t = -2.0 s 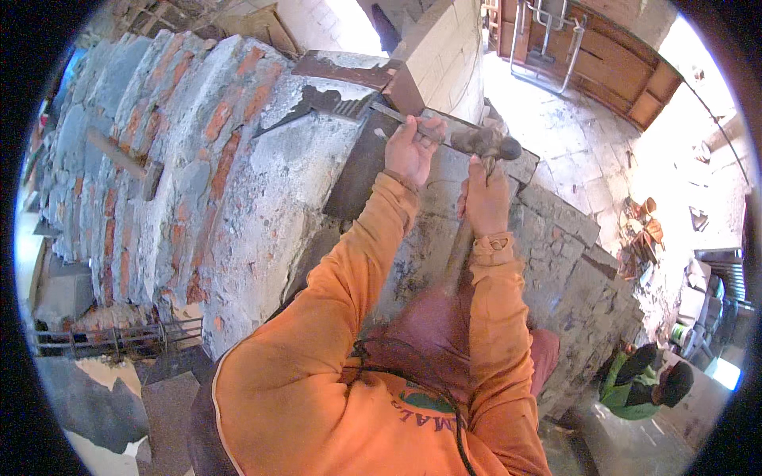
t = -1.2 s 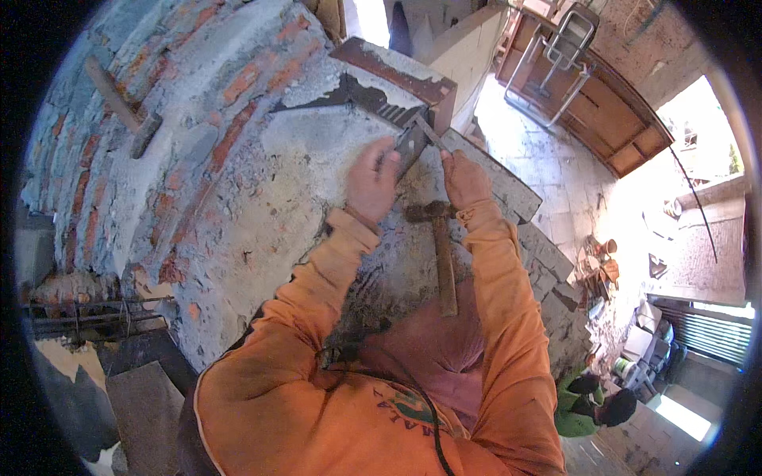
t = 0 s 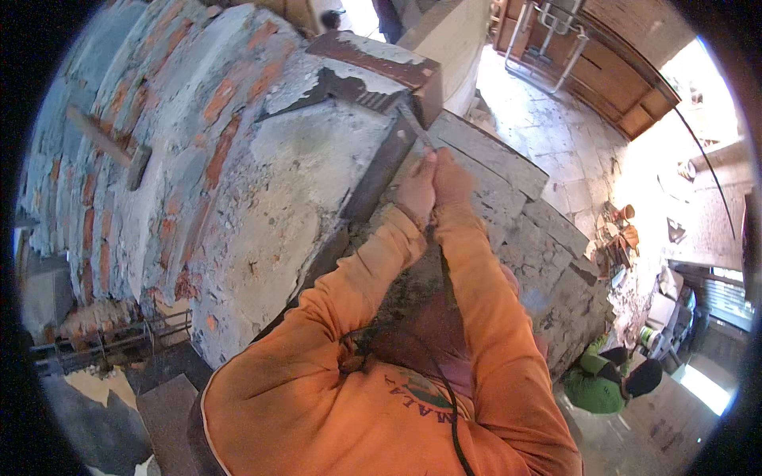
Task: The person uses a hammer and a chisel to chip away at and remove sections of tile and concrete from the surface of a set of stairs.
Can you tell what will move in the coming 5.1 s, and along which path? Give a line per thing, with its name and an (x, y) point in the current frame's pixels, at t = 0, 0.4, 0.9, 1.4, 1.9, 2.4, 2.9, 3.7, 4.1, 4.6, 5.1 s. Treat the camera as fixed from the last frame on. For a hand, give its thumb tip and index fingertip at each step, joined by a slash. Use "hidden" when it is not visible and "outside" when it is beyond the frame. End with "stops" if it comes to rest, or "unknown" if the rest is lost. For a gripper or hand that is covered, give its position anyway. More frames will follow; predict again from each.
steel chisel: (423, 137) (412, 135) (407, 135) (406, 131) (411, 128) (352, 119) (292, 115) (300, 113) (294, 117) (298, 113) (301, 116)
large dark tile piece with brown edging: (367, 71) (367, 71) (367, 71) (365, 71) (371, 66) (355, 73) (345, 66) (361, 76) (358, 75) (355, 70) (339, 39)
left hand: (431, 148)/(443, 152) (417, 152)/(421, 165) (410, 141)/(423, 158) (414, 142)/(409, 160) (418, 135)/(425, 154) (414, 171)/(425, 175) (305, 120)/(312, 129) (312, 123)/(321, 134) stops
right hand: (426, 157)/(437, 160) (414, 150)/(426, 155) (409, 154)/(418, 156) (408, 146)/(416, 150) (415, 149)/(424, 150) (459, 195)/(456, 183) (342, 63)/(336, 46) (319, 56)/(346, 35) (316, 53)/(341, 35) (316, 41)/(338, 22) (302, 17)/outside

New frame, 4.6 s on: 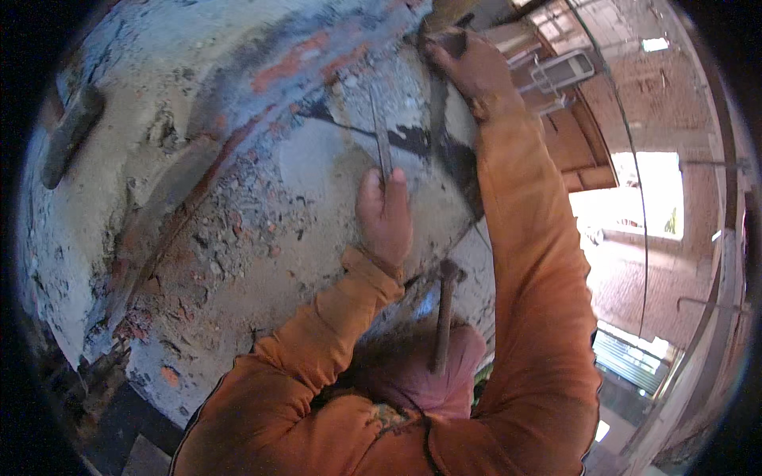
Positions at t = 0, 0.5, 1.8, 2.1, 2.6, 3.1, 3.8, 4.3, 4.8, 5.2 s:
steel chisel: (382, 143) (377, 144) (370, 146) (374, 150) (359, 134) (352, 99) (378, 96) (395, 108) (393, 135) (376, 140)
large dark tile piece with brown edging: (449, 113) (508, 112) (496, 96) (531, 114) (542, 240) (521, 377) (408, 445) (403, 426) (376, 403) hidden
left hand: (398, 177)/(400, 192) (395, 165)/(396, 180) (385, 158)/(388, 177) (383, 159)/(386, 177) (378, 148)/(379, 164) (365, 96)/(358, 106) (412, 91)/(399, 102) (435, 107)/(423, 118) (459, 126)/(444, 136) (388, 119)/(382, 137)
right hand: (429, 46)/(456, 37) (496, 44)/(533, 25) (516, 38)/(543, 49) (583, 69)/(585, 81) (587, 267)/(582, 245) (547, 408)/(550, 391) (428, 451)/(419, 471) (421, 430)/(422, 450) (378, 416)/(377, 423) (416, 404)/(412, 405)

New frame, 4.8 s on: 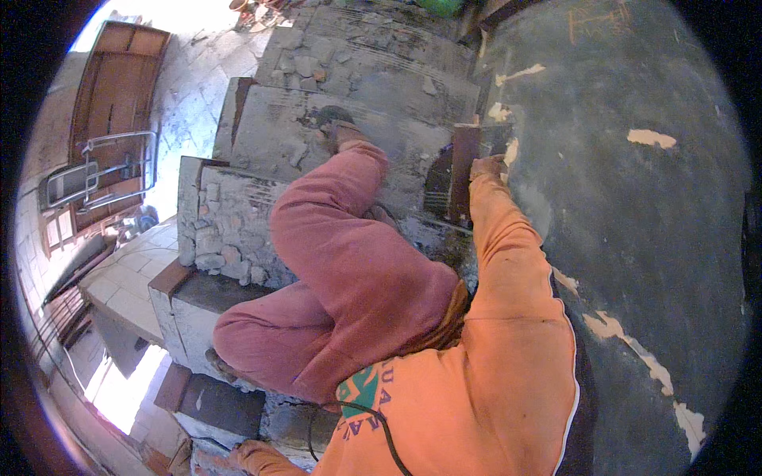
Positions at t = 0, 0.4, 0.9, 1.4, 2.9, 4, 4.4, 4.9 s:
ball-peen hammer with wooden handle: (221, 364) (221, 364) (221, 364) (221, 364) (221, 364) (221, 364) (221, 364) (247, 340)
steel chisel: (223, 447) (230, 453) (240, 459) (256, 469) hidden hidden (253, 461) (286, 449)
triangular dark tile shard: (223, 440) (223, 440) (223, 440) (226, 442) (487, 131) hidden hidden hidden
left hand: (190, 424)/(197, 421) (222, 448)/(226, 443) (242, 457)/(241, 450) (253, 462)/(253, 459) (221, 441)/(223, 439) (235, 454)/(231, 458) (253, 461)/(252, 454) (290, 453)/(279, 443)
right hand: (477, 171)/(491, 163) (424, 153)/(434, 144) (208, 364)/(200, 355) (215, 433)/(205, 421) (488, 152)/(504, 146) (305, 224)/(291, 198) (296, 339)/(294, 330) (251, 352)/(248, 332)

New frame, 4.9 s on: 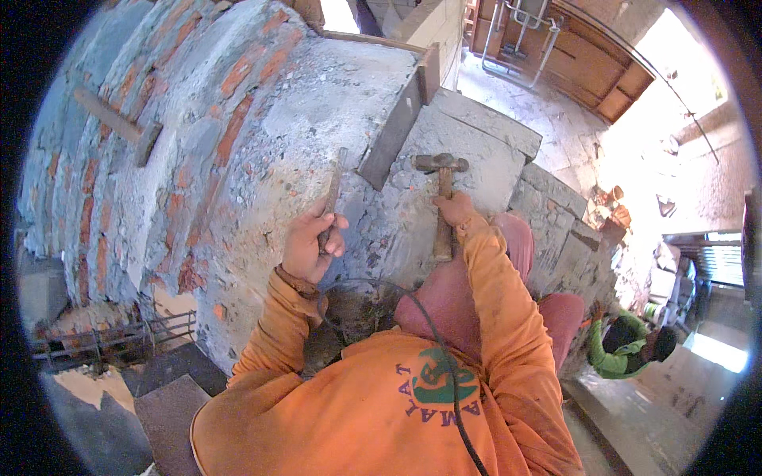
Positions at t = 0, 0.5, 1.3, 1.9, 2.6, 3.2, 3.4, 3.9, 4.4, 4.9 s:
ball-peen hammer with wooden handle: (444, 196) (447, 80) (490, 227) (496, 231) (516, 262) (535, 282) (535, 286) (527, 285) (515, 300) (506, 295)
steel chisel: (330, 205) (326, 167) (432, 274) (452, 278) (343, 117) (456, 311) (471, 331) (301, 145) (351, 179) (440, 292)
left hand: (327, 214)/(337, 195) (322, 189)/(321, 161) (401, 293)/(443, 275) (424, 312)/(446, 298) (342, 113)/(344, 106) (426, 313)/(441, 305) (435, 342)/(450, 330) (330, 159)/(336, 143) (382, 190)/(391, 187) (449, 305)/(460, 306)
right hand: (434, 196)/(446, 198) (448, 100)/(454, 77) (473, 240)/(484, 226) (485, 243)/(487, 231) (498, 279)/(519, 257) (531, 296)/(546, 273) (523, 294)/(540, 273) (521, 299)/(533, 282) (497, 326)/(529, 291) (482, 311)/(511, 287)

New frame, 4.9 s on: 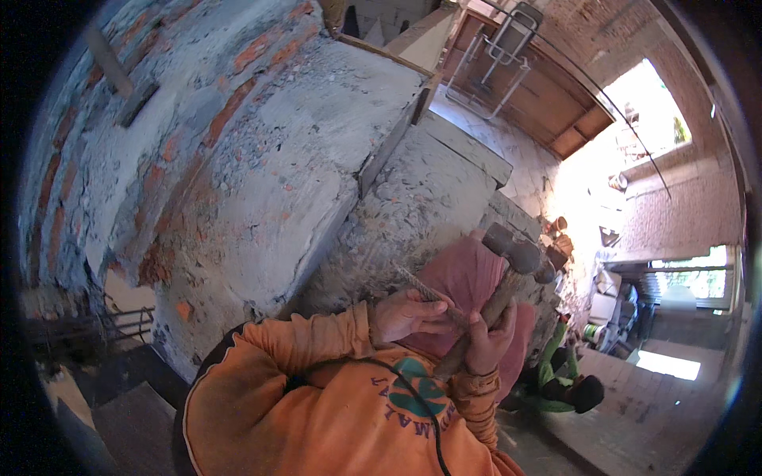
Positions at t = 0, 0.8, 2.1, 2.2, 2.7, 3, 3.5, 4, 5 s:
ball-peen hammer with wooden handle: (497, 297) (502, 309) (443, 162) (412, 125) (380, 129) (372, 136) (357, 123) (358, 148) (480, 270)
steel chisel: (433, 296) (341, 156) (363, 132) (360, 132) (366, 129) (365, 130) (354, 138) (358, 144) (334, 150)
left hand: (442, 309)/(452, 310) (352, 164)/(354, 153) (370, 144)/(371, 139) (368, 144)/(370, 136) (371, 144)/(369, 129) (372, 146)/(373, 131) (366, 148)/(368, 138) (368, 151)/(372, 142) (353, 156)/(357, 152)
right hand: (474, 313)/(495, 293) (479, 323)/(495, 304) (447, 204)/(454, 159) (412, 164)/(416, 108) (394, 149)/(362, 89) (393, 160)/(359, 101) (372, 154)/(354, 101) (386, 174)/(361, 133) (477, 281)/(487, 259)

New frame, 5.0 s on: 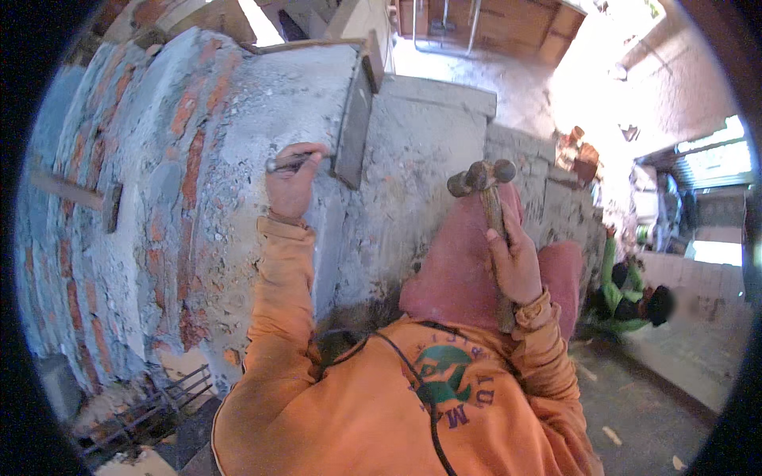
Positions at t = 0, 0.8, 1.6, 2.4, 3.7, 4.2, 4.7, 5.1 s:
ball-peen hammer with wooden handle: (494, 220) (472, 223) (278, 123) (530, 227) (549, 260) (553, 265) (521, 200) (372, 16)
steel chisel: (298, 159) (294, 147) (318, 127) (306, 159) (228, 193) (306, 47) (335, 31) (336, 30)
left hand: (318, 157)/(320, 151) (311, 144)/(306, 134) (330, 132)/(329, 125) (323, 163)/(319, 158) (219, 206)/(220, 195) (303, 41)/(294, 39) (336, 25)/(335, 21) (336, 27)/(337, 27)
right hand: (493, 234)/(499, 206) (475, 241)/(478, 205) (300, 151)/(262, 112) (531, 246)/(537, 214) (549, 274)/(556, 248) (551, 279)/(566, 248) (525, 218)/(533, 180) (388, 29)/outside

